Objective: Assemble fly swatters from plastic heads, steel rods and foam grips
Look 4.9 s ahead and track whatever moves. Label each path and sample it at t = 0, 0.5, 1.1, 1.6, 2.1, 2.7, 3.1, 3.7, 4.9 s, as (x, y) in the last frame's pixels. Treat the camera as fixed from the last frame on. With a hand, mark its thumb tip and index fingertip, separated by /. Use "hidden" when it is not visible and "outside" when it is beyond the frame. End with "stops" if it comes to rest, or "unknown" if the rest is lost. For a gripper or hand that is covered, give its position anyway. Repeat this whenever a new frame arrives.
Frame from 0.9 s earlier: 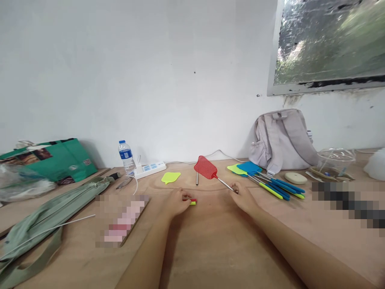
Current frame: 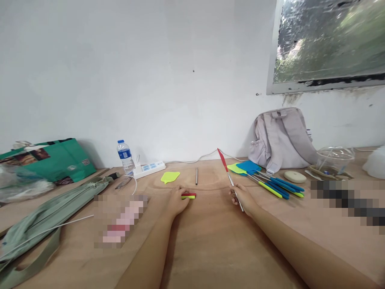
red fly swatter head: (223, 159) (223, 161) (222, 161) (224, 161) (224, 160) (223, 161) (224, 160) (248, 167) (248, 174)
telescopic steel rod: (236, 194) (236, 195) (235, 195) (236, 195) (236, 194) (236, 194) (236, 194) (233, 192) (227, 189)
red foam grip: (189, 194) (190, 196) (188, 191) (193, 186) (191, 190) (190, 196) (187, 190) (205, 195) (209, 200)
neon yellow foam grip: (189, 197) (189, 197) (189, 197) (189, 197) (191, 197) (194, 197) (191, 189) (183, 188) (183, 188)
left hand: (185, 199)/(191, 194) (186, 198)/(190, 196) (184, 197)/(189, 190) (189, 191)/(194, 185) unknown
right hand: (230, 187)/(232, 189) (229, 188)/(231, 189) (229, 188)/(230, 189) (230, 187)/(230, 189) (230, 187)/(230, 189) (229, 187)/(230, 189) (231, 186)/(231, 189) (236, 180)/(235, 187) (219, 188)/(217, 193)

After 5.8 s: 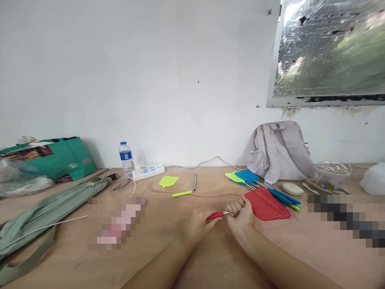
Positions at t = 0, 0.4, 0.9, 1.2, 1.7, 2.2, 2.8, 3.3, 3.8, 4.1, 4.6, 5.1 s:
red fly swatter head: (266, 204) (256, 208) (256, 197) (253, 179) (203, 170) (185, 184) (159, 183) (154, 187) (149, 184) (143, 184) (119, 189) (111, 190)
telescopic steel rod: (228, 212) (230, 215) (228, 210) (231, 196) (217, 194) (204, 202) (192, 201) (198, 203) (196, 205) (193, 202) (187, 198) (193, 196)
red foam grip: (214, 216) (218, 219) (217, 214) (220, 204) (226, 209) (214, 211) (214, 213) (217, 209) (212, 211) (213, 210) (240, 202) (263, 200)
left hand: (218, 219)/(219, 217) (219, 222)/(221, 224) (221, 217)/(219, 220) (219, 207)/(221, 210) (206, 197)/(207, 191) (198, 191)/(201, 193) (174, 183)/(176, 186) (182, 189)/(189, 195) (178, 187)/(182, 202) (174, 184)/(177, 199) (154, 185)/(155, 195) (145, 184)/(144, 195)
right hand: (241, 196)/(244, 210) (238, 200)/(239, 213) (234, 196)/(238, 208) (223, 194)/(218, 200) (214, 199)/(217, 206) (206, 208)/(202, 209) (208, 211)/(211, 221) (211, 211)/(208, 210) (209, 215)/(210, 219) (211, 212)/(212, 217) (226, 205)/(228, 209) (247, 200)/(249, 205)

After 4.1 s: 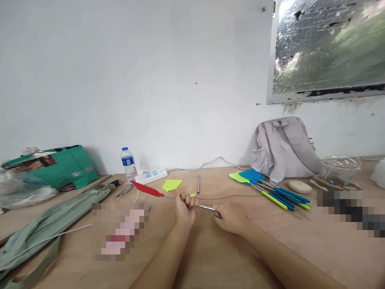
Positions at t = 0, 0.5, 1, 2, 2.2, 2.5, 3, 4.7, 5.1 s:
red fly swatter head: (146, 189) (122, 196) (114, 197) (111, 199) (112, 200) (111, 199) (111, 197) (100, 212) (100, 207)
telescopic steel rod: (198, 206) (192, 201) (197, 199) (204, 200) (204, 200) (207, 201) (201, 200) (201, 206) (201, 201)
red foam grip: (219, 213) (247, 203) (270, 200) (291, 200) (292, 199) (293, 201) (287, 202) (280, 201) (285, 198)
left hand: (177, 188)/(182, 203) (157, 189)/(159, 200) (148, 189)/(148, 200) (145, 191)/(144, 201) (145, 191)/(144, 202) (144, 191)/(142, 202) (133, 193)/(135, 196) unknown
right hand: (217, 215)/(218, 220) (232, 206)/(234, 211) (254, 201)/(256, 205) (270, 200)/(271, 203) (271, 200)/(272, 202) (272, 203)/(273, 206) (268, 201)/(270, 205) (270, 202)/(277, 206) (271, 199)/(280, 203)

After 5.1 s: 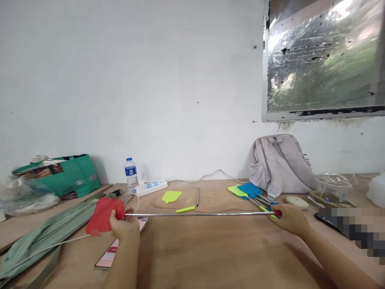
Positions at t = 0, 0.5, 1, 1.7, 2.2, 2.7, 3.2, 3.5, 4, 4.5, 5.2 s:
red fly swatter head: (105, 216) (109, 217) (127, 211) (135, 211) (148, 209) (152, 209) (173, 206) (179, 199) (179, 197) (187, 229) (189, 228)
telescopic steel rod: (200, 214) (203, 214) (209, 213) (210, 213) (210, 215) (210, 218) (216, 221) (219, 216) (218, 212) (229, 221) (232, 221)
red foam grip: (280, 214) (279, 215) (274, 214) (272, 215) (260, 220) (256, 225) (244, 232) (247, 227) (248, 223) (259, 219) (262, 218)
left hand: (115, 212)/(118, 212) (120, 212)/(126, 209) (137, 208)/(141, 207) (147, 208)/(150, 205) (158, 207)/(160, 205) (163, 208)/(165, 206) (185, 205)/(188, 203) (197, 205)/(199, 203) (188, 202)/(188, 201) (193, 217)/(192, 207) (196, 215)/(190, 212)
right hand: (270, 214)/(278, 219) (268, 215)/(277, 221) (265, 216)/(274, 221) (262, 217)/(272, 223) (252, 224)/(261, 228) (247, 228)/(256, 234) (237, 237)/(244, 241) (240, 229)/(243, 231) (240, 223)/(239, 224) (254, 224)/(257, 222) (255, 224)/(258, 222)

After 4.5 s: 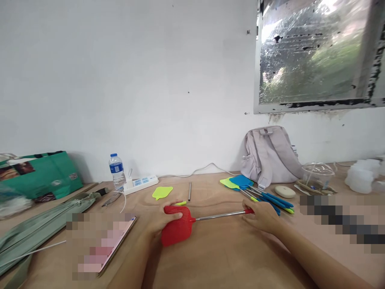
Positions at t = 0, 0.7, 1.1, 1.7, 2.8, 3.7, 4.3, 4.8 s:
red fly swatter head: (177, 226) (179, 225) (179, 226) (178, 233) (189, 232) (240, 183) (230, 189) (230, 189)
telescopic steel rod: (220, 215) (223, 214) (223, 218) (221, 226) (216, 225) (255, 193) (247, 198) (247, 198)
red foam grip: (250, 211) (253, 211) (252, 216) (248, 223) (232, 223) (265, 201) (271, 212) (271, 212)
neon yellow fly swatter head: (162, 192) (162, 192) (162, 192) (162, 192) (162, 192) (162, 192) (160, 188) (161, 179)
left hand: (183, 214)/(182, 203) (186, 212)/(180, 208) (187, 213)/(179, 210) (186, 219)/(179, 217) (189, 219)/(189, 209) (168, 209)/(172, 206) (165, 195)/(165, 192) (170, 198)/(165, 193)
right hand: (245, 215)/(247, 213) (246, 215)/(249, 213) (243, 218)/(248, 217) (241, 226)/(248, 230) (234, 231)/(227, 229) (263, 202)/(261, 203) (246, 211)/(242, 210) (193, 201)/(188, 199)

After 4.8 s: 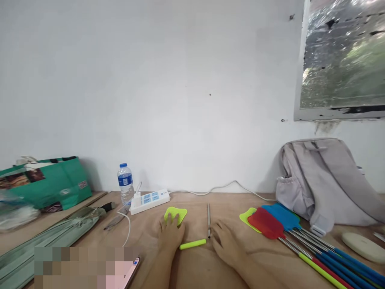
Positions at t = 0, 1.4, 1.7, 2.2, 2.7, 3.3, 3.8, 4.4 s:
neon yellow fly swatter head: (176, 214) (174, 224) (185, 235) (188, 240) (186, 237) (185, 242) (189, 240) (194, 240)
telescopic steel rod: (209, 220) (239, 261) (230, 276) (226, 274) (226, 277) (229, 273) (230, 276) (234, 272)
left hand: (183, 224)/(177, 215) (162, 227)/(170, 229) (173, 236)/(182, 235) (197, 240)/(190, 234) (201, 239)/(198, 238) (207, 243)/(204, 244) (207, 245)/(206, 247) (215, 248)/(212, 245)
right hand: (215, 238)/(208, 233) (245, 281)/(238, 268) outside outside outside (245, 288)/outside outside outside

